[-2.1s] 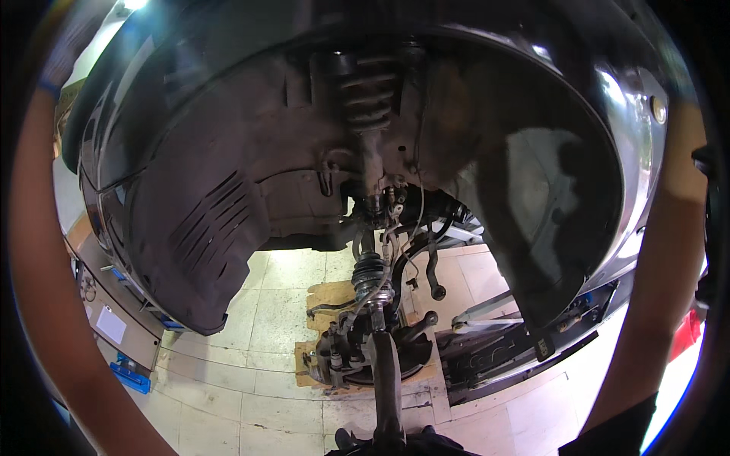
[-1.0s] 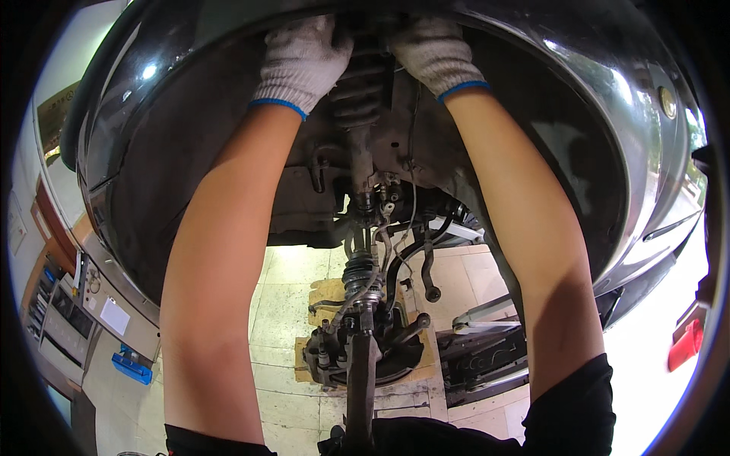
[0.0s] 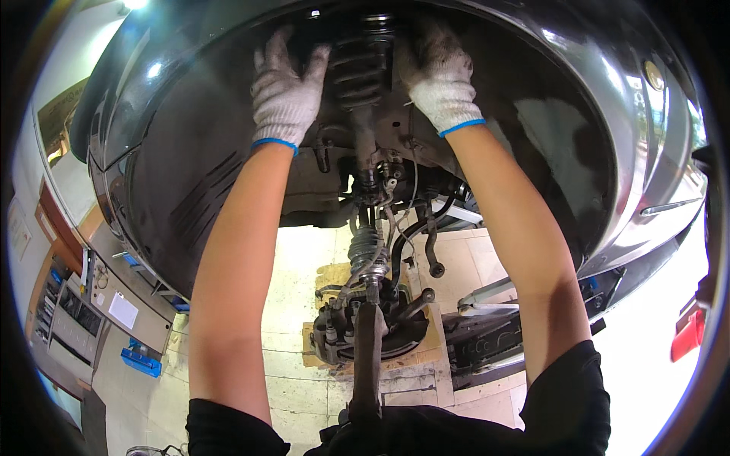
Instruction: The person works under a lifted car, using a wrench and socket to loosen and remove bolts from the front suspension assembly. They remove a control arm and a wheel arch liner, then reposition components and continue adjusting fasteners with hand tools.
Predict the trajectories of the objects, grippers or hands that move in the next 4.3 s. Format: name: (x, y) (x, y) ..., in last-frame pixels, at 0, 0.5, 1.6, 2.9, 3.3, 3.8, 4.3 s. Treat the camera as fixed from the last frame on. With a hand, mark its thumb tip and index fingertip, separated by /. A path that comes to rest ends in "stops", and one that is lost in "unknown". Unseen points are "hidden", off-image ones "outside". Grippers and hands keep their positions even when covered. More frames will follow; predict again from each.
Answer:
black upper control arm with ball joint: (378, 24) hidden (382, 41) (384, 26) (383, 27) (383, 29) (399, 19)
left hand: (326, 53)/(282, 28) (398, 47)/(413, 54) (399, 88)/(410, 81) (395, 70)/(389, 65) (409, 57)/(396, 49) (402, 88)/(384, 80) (276, 350)/(282, 353)
right hand: (404, 42)/(409, 19) (384, 11)/outside outside outside outside outside (466, 80)/(459, 65)

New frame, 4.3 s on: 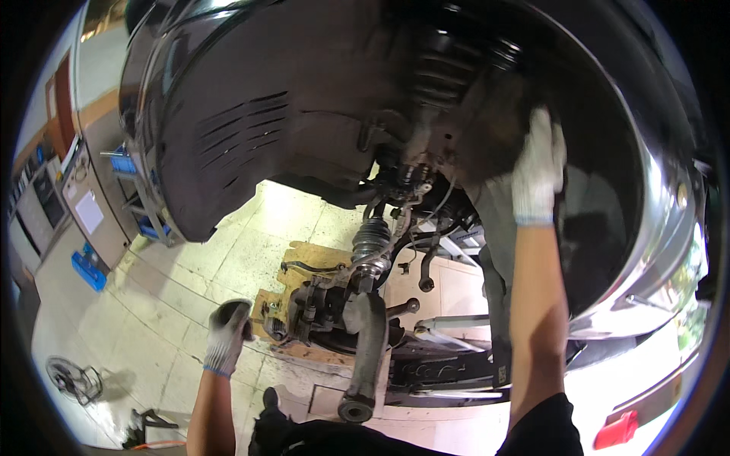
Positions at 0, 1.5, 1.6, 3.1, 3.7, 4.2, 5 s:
silver combination wrench: hidden hidden hidden hidden (132, 142) (122, 153) (121, 159)
left hand: (246, 309)/(250, 315) (110, 401)/(115, 405) (113, 403)/(118, 407) (140, 163)/(136, 167) (127, 142)/(126, 142) (116, 155)/(116, 156) (116, 167)/(116, 166)
right hand: (536, 129)/(534, 113) (174, 260)/(180, 265) (169, 253)/(174, 259) (184, 174)/(185, 179) (161, 145)/(160, 147) (139, 175)/(140, 177) (143, 172)/(147, 173)

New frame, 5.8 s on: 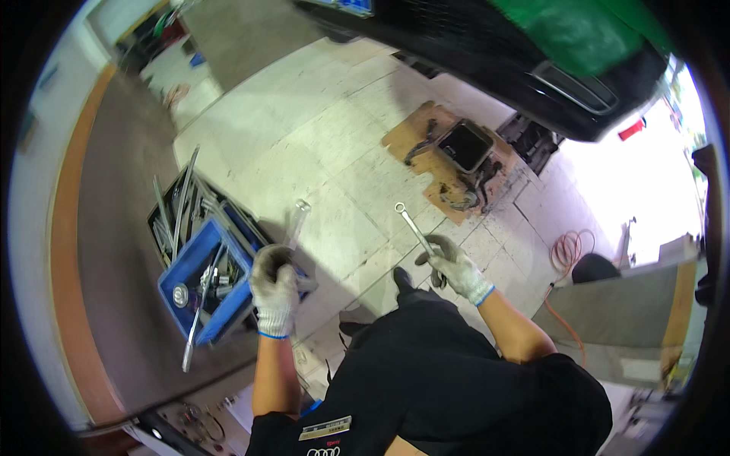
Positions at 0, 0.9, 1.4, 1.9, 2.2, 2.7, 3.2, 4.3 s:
silver combination wrench: (295, 228) (568, 232) (579, 181) (581, 165) (569, 209) (547, 240) (543, 244) (549, 234)
silver ring wrench: (417, 233) (573, 239) (594, 176) (614, 68) (595, 7) outside stops
left hand: (288, 266)/(288, 251) (567, 213)/(565, 221) (574, 163)/(572, 172) (579, 158)/(575, 162) (566, 204)/(564, 209) (542, 235)/(540, 239) (536, 236)/(534, 241) (542, 222)/(540, 230)
right hand: (429, 260)/(422, 241) (580, 251)/(574, 249) (602, 188)/(597, 185) (620, 89)/(613, 83) (595, 19)/(588, 13) (588, 8)/outside (587, 6)/outside (590, 2)/outside

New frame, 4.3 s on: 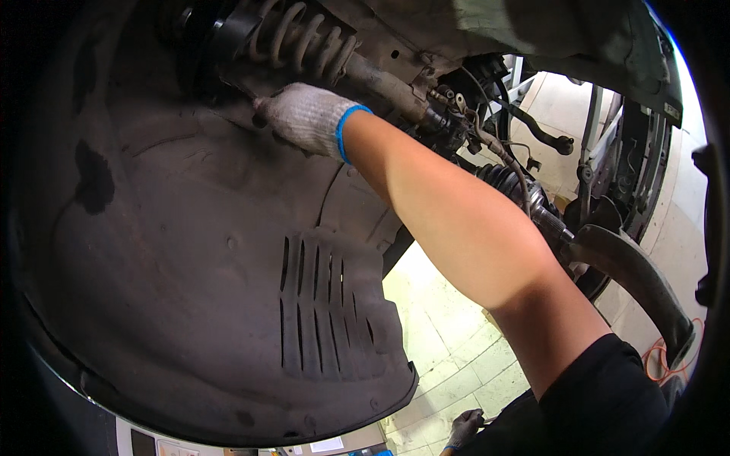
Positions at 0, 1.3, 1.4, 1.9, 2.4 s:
silver combination wrench: (493, 422) (483, 384) (488, 387) hidden hidden
silver ring wrench: (243, 92) (247, 97) (253, 97) (263, 81) (271, 69)
left hand: (480, 410)/(483, 414) (474, 377)/(477, 380) (474, 380)/(479, 384) (487, 403)/(489, 404) (485, 415)/(488, 415)
right hand: (262, 129)/(270, 125) (258, 115)/(275, 123) (264, 122)/(273, 123) (282, 98)/(291, 90) (296, 88)/(296, 81)

